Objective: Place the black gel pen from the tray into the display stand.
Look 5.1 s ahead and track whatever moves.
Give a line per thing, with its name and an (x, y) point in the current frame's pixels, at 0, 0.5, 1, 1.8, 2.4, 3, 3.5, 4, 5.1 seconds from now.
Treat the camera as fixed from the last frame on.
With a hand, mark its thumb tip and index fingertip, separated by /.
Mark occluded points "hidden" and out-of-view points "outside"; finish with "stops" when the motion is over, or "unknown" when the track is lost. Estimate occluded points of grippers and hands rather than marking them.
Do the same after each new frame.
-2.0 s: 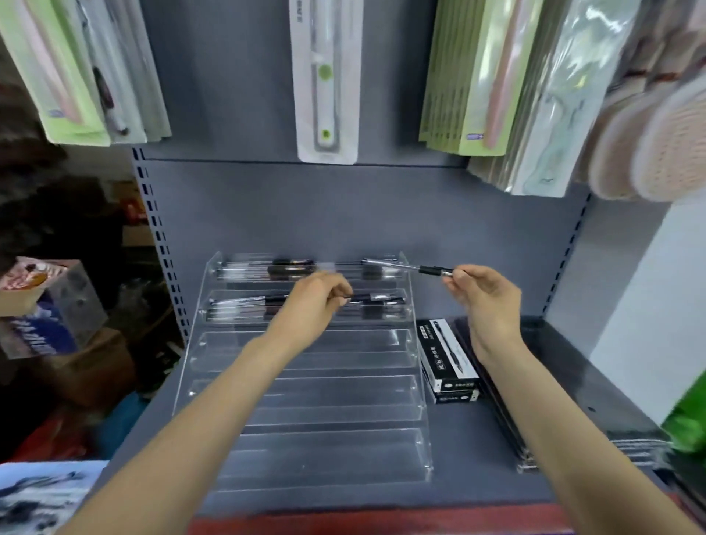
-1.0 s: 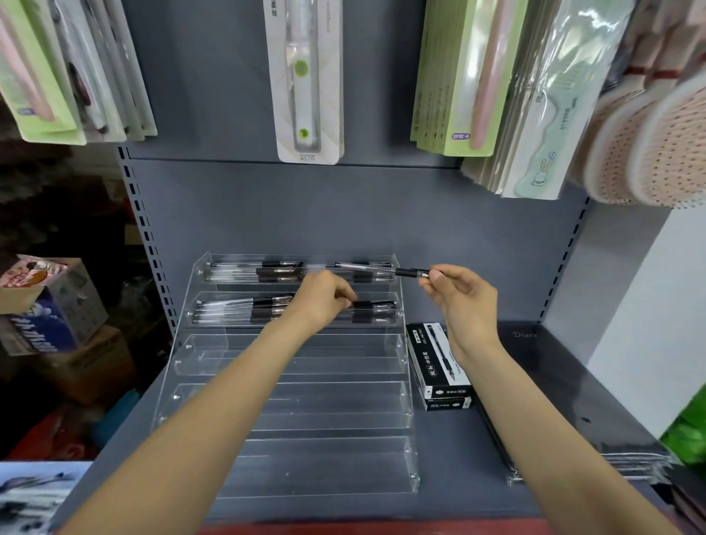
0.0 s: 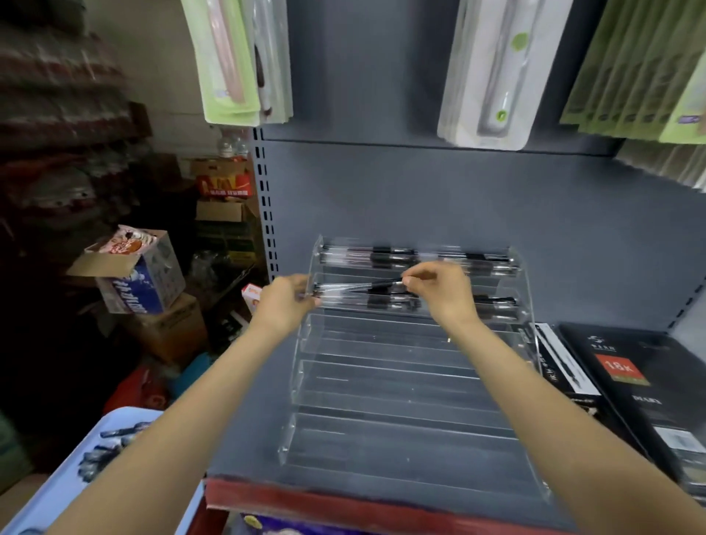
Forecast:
black gel pen: hidden hidden hidden outside outside (24, 526) (96, 373) (317, 337) (485, 298)
black gel pen: hidden hidden hidden hidden hidden hidden (120, 388) (398, 332) (533, 271)
left hand: (319, 297)/(315, 277) (317, 287)/(309, 272) (180, 380)/(189, 371) outside outside/(39, 532) (7, 513)/outside (82, 378)/(106, 378) (348, 352)/(341, 353) (491, 296)/(490, 294)
right hand: (405, 279)/(399, 278) (396, 282)/(392, 281) (220, 367)/(208, 368) outside outside (143, 493)/(143, 485) (117, 414)/(114, 406) (397, 320)/(403, 312) (588, 278)/(589, 274)

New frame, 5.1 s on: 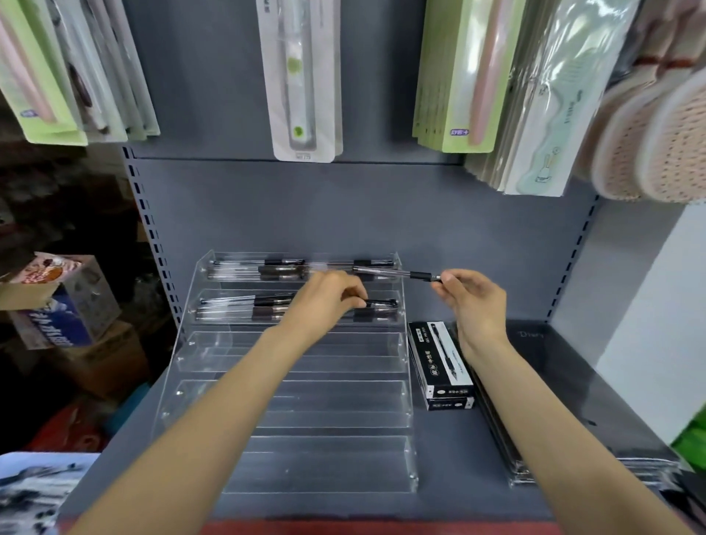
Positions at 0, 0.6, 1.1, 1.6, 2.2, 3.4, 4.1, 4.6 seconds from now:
black gel pen: (397, 274) (381, 275) (359, 282) (259, 296) (246, 298) hidden hidden hidden
left hand: (365, 300)/(365, 298) (325, 305)/(333, 302) (317, 303)/(321, 292) (205, 297)/(221, 280) (210, 302)/(225, 293) outside outside outside
right hand: (444, 276)/(442, 273) (426, 275)/(425, 273) (404, 279)/(401, 276) (302, 286)/(293, 284) (277, 297)/(276, 297) outside outside outside

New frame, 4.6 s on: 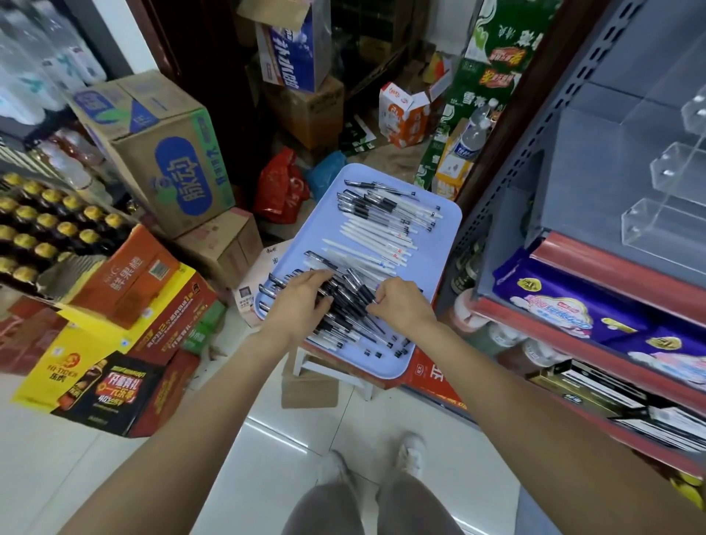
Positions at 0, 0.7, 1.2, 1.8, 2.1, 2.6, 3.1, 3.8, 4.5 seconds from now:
black gel pen: hidden (662, 144) outside outside outside outside stops
black gel pen: hidden (691, 144) outside outside outside outside outside outside outside
left hand: (329, 294)/(331, 268) (589, 207)/(571, 211) outside outside outside outside outside outside outside
right hand: (371, 305)/(389, 305) (637, 153)/(664, 146) outside outside outside outside outside outside outside

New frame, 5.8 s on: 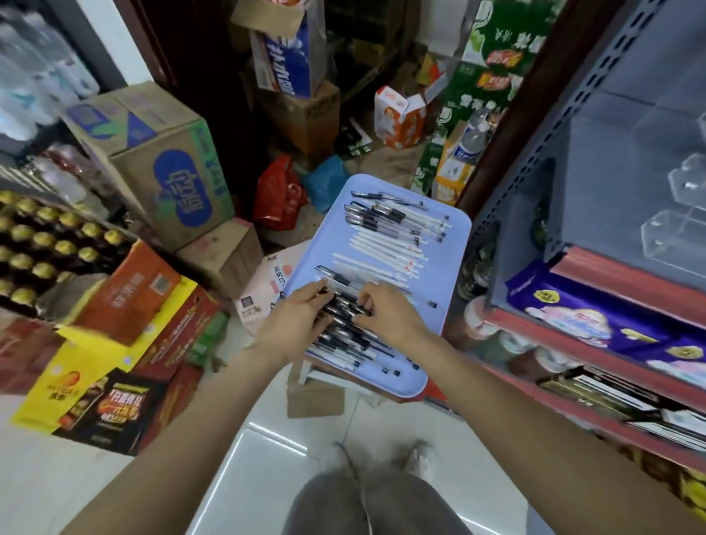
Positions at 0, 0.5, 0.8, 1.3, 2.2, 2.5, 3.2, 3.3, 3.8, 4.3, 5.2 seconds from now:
black gel pen: hidden (389, 315) (467, 216) outside outside outside hidden hidden hidden hidden hidden
black gel pen: hidden (394, 316) (474, 219) outside outside outside outside outside outside hidden hidden
left hand: (328, 315)/(330, 288) (354, 293)/(354, 276) (465, 241)/(459, 225) outside outside outside outside outside outside outside (339, 331)/(338, 295)
right hand: (354, 314)/(361, 304) (372, 285)/(375, 276) (488, 193)/(492, 171) outside outside outside outside outside outside outside (389, 330)/(387, 313)

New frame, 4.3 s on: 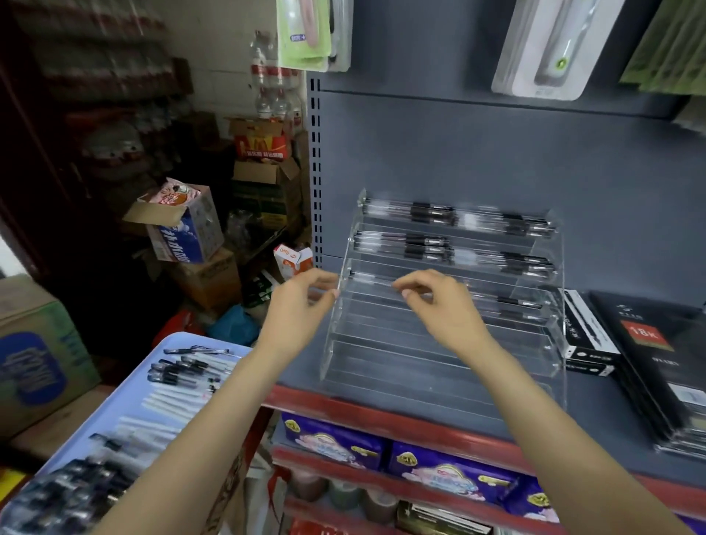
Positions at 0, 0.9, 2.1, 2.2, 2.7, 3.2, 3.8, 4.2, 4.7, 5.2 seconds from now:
black gel pen: hidden hidden (261, 348) (319, 333) (497, 285) (499, 297) (502, 298) hidden hidden hidden
black gel pen: hidden hidden (276, 350) (332, 336) (545, 296) (588, 254) (551, 257) (438, 272) (389, 281) (385, 281)
left hand: (335, 287)/(338, 275) (70, 511)/(89, 466) (278, 350)/(243, 370) (333, 335)/(308, 355) (495, 293)/(492, 294) (488, 291)/(493, 292) (488, 290)/(485, 284) (360, 266)/(347, 237) (345, 282)/(346, 261) (344, 282)/(344, 261)
right hand: (407, 292)/(390, 287) (134, 496)/(145, 476) (267, 371)/(270, 369) (321, 355)/(332, 345) (568, 283)/(571, 283) (622, 262)/(632, 254) (590, 262)/(593, 255) (472, 270)/(475, 262) (424, 284)/(425, 282) (417, 285)/(413, 280)

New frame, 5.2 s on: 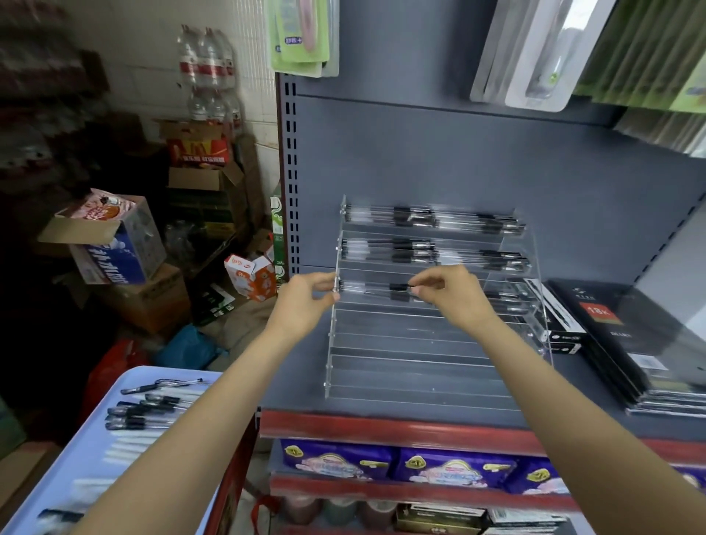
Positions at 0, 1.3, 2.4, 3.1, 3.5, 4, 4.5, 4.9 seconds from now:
black gel pen: hidden hidden hidden (84, 521) (86, 518) (53, 484) (235, 350) (427, 302)
black gel pen: hidden hidden (96, 515) (104, 500) (112, 498) (91, 479) (281, 373) (500, 300)
left hand: (340, 293)/(336, 271) outside/(30, 531) (26, 521)/(51, 497) (67, 503)/(47, 499) (51, 515)/(51, 510) (28, 457)/(29, 468) (262, 352)/(266, 344) (453, 313)/(454, 312)
right hand: (414, 289)/(408, 284) (113, 533)/(115, 507) (116, 512)/(121, 511) (110, 507)/(120, 506) (122, 504)/(126, 506) (94, 491)/(99, 495) (280, 378)/(279, 366) (484, 301)/(488, 297)

